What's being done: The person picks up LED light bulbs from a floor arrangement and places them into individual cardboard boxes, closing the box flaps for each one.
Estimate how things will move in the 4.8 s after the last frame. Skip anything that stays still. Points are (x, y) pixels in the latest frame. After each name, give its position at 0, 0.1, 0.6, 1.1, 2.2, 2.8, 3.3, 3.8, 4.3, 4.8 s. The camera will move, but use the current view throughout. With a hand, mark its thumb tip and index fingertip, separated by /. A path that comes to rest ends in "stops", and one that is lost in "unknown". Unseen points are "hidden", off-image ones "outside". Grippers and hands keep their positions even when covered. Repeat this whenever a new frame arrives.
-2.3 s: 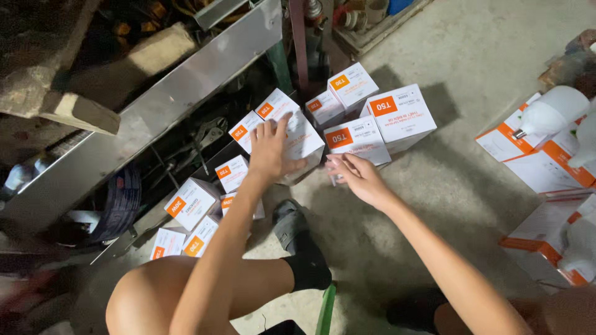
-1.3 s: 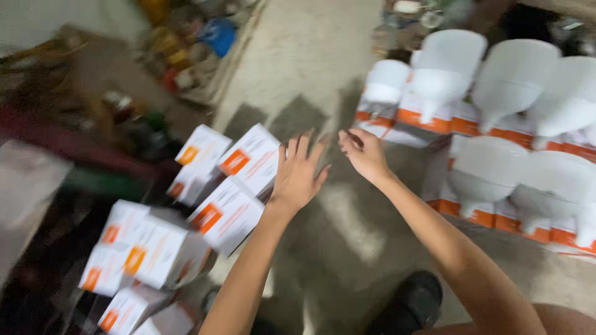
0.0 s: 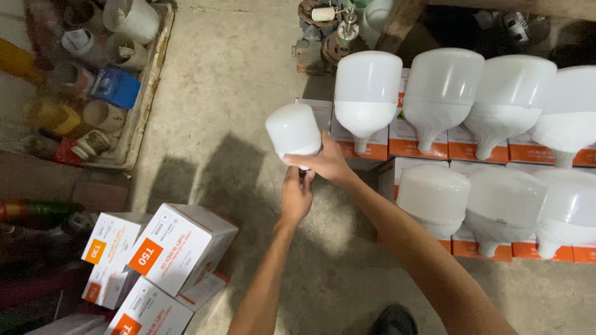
small white LED bulb: (294, 134) (297, 128) (296, 116) (283, 147) (266, 313) outside outside outside outside outside
white and orange T30 box: (316, 121) (318, 120) (305, 164) (297, 187) (285, 201) (280, 266) (287, 262) (285, 264) (287, 271) (286, 270)
left hand: (313, 168)/(305, 158) (319, 172)/(311, 156) (323, 213)/(308, 184) (283, 209)/(280, 205) (287, 303)/(260, 250) outside/(276, 289) outside/(281, 288) outside/(283, 288) outside/(289, 287) outside/(289, 291)
right hand: (289, 161)/(300, 136) (293, 154)/(309, 135) (284, 147)/(311, 107) (282, 177)/(304, 130) (303, 228)/(291, 163) (303, 285)/(273, 235) (302, 279)/(295, 243) (304, 287)/(299, 251) (299, 294)/(286, 241) (300, 295)/(288, 238)

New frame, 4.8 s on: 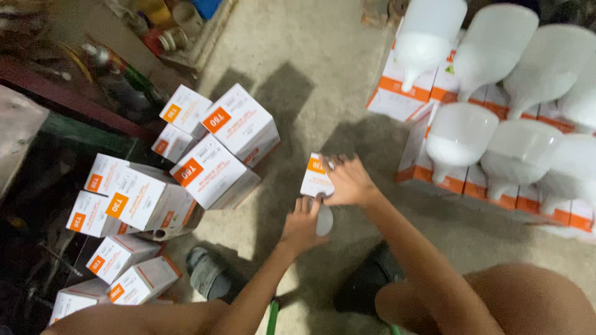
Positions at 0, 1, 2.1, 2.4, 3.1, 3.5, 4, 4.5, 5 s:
small white LED bulb: (319, 220) (328, 207) (306, 173) (303, 148) (293, 150) (307, 162) (321, 159) hidden hidden
white and orange T30 box: (320, 177) (332, 167) (324, 156) (311, 160) (313, 163) (308, 158) (320, 156) stops
left hand: (327, 241)/(317, 195) (337, 229)/(326, 182) (312, 180)/(298, 146) (317, 160)/(288, 125) (315, 161)/(293, 126) (322, 176)/(297, 150) (332, 174)/(312, 148) (311, 160)/(303, 141) (320, 167)/(296, 135)
right hand: (326, 199)/(326, 154) (344, 158)/(363, 152) (343, 164)/(345, 151) (326, 160)/(332, 161) (329, 160)/(330, 167) (330, 156)/(331, 165) (331, 159)/(335, 151) (322, 174)/(338, 142) (322, 174)/(330, 144)

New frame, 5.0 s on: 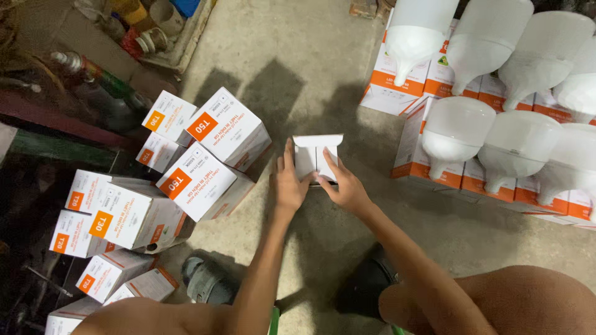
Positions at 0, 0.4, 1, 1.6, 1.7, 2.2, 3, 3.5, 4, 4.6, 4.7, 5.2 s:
white and orange T30 box: (316, 161) (320, 163) (314, 162) (321, 169) (314, 169) (249, 252) (147, 282) (203, 237) (179, 263) (171, 260) (171, 260) hidden
large white LED bulb: (416, 31) (416, 31) (416, 31) (416, 31) (416, 31) (416, 31) (416, 31) (416, 31) (416, 31) (416, 31) (416, 31) (400, 48)
left hand: (315, 172)/(289, 139) (327, 182)/(311, 144) (310, 182)/(315, 162) (316, 192)/(309, 143) (313, 197)/(302, 150) (242, 257)/(231, 197) (161, 308)/(96, 274) (227, 256)/(191, 237) (215, 226)/(191, 215) (345, 127)/(340, 120) (361, 118)/(356, 114) (396, 99)/(377, 98)
right hand: (318, 179)/(325, 147) (320, 180)/(325, 162) (329, 172)/(331, 153) (331, 179)/(333, 162) (328, 166)/(332, 148) (254, 164)/(248, 163) (174, 234)/(178, 231) (228, 242)/(231, 220) (226, 206)/(223, 200) (393, 108)/(396, 101) (416, 104)/(418, 101) (455, 62)/(447, 66)

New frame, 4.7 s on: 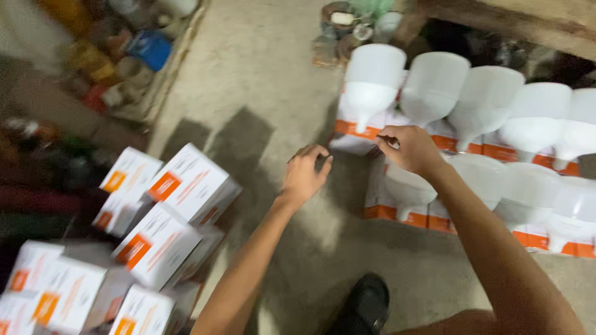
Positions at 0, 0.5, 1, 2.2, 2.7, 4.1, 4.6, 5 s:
large white LED bulb: (372, 84) (361, 92) (373, 80) (437, 83) (447, 84) (404, 107) (405, 94) (392, 91)
white and orange T60 box: (358, 126) (358, 126) (358, 126) (350, 136) (347, 142) (358, 163) (350, 171) (301, 193)
left hand: (330, 159)/(325, 155) (363, 137)/(346, 136) (373, 133)/(371, 133) (346, 199)/(341, 172) (342, 210)/(330, 182) (352, 187)/(368, 135) (346, 202)/(367, 145) (305, 225)/(311, 161)
right hand: (378, 144)/(380, 141) (408, 105)/(402, 107) (382, 118)/(382, 112) (460, 91)/(436, 88) (469, 92)/(446, 88) (428, 112)/(408, 112) (437, 90)/(412, 84) (423, 90)/(404, 83)

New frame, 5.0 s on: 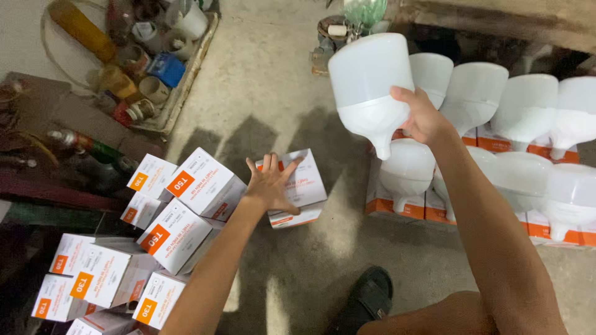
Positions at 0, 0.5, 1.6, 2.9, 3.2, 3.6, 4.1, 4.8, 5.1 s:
large white LED bulb: (372, 91) (293, 140) (207, 231) (280, 261) (278, 261) (279, 261) (286, 264) stops
white and orange T60 box: (292, 188) (283, 213) (283, 213) (279, 191) (284, 193) (290, 192) (295, 197) stops
left hand: (296, 218)/(301, 158) (249, 181)/(229, 138) (214, 242)/(181, 191) (297, 281)/(277, 219) (295, 282)/(281, 218) (290, 288)/(286, 221) (296, 289)/(288, 223) stops
right hand: (397, 89)/(384, 83) (316, 159)/(318, 105) (233, 268)/(213, 196) (297, 222)/(307, 200) (301, 209)/(308, 182) (304, 223)/(298, 175) (304, 229)/(298, 190) (304, 231)/(292, 173) (304, 233)/(293, 173)

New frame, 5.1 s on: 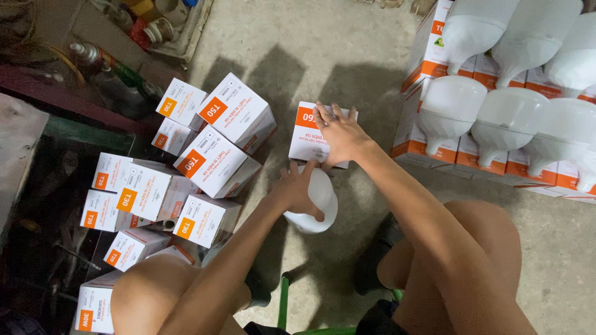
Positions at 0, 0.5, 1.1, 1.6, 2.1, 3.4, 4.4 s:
large white LED bulb: (311, 201) (309, 199) (314, 199) (312, 192) (267, 121) (288, 149) hidden
white and orange T60 box: (321, 136) (323, 141) (322, 130) (312, 124) (302, 131) (280, 150) (301, 143)
left hand: (319, 223)/(314, 161) (316, 221)/(313, 164) (322, 220)/(315, 160) (316, 207)/(306, 146) (278, 148)/(235, 81) (308, 172)/(280, 122) (307, 154)/(247, 108)
right hand: (328, 172)/(320, 110) (335, 152)/(340, 115) (318, 124)/(356, 79) (327, 133)/(353, 91) (328, 128)/(324, 126) (315, 146)/(317, 147) (319, 163)/(318, 131)

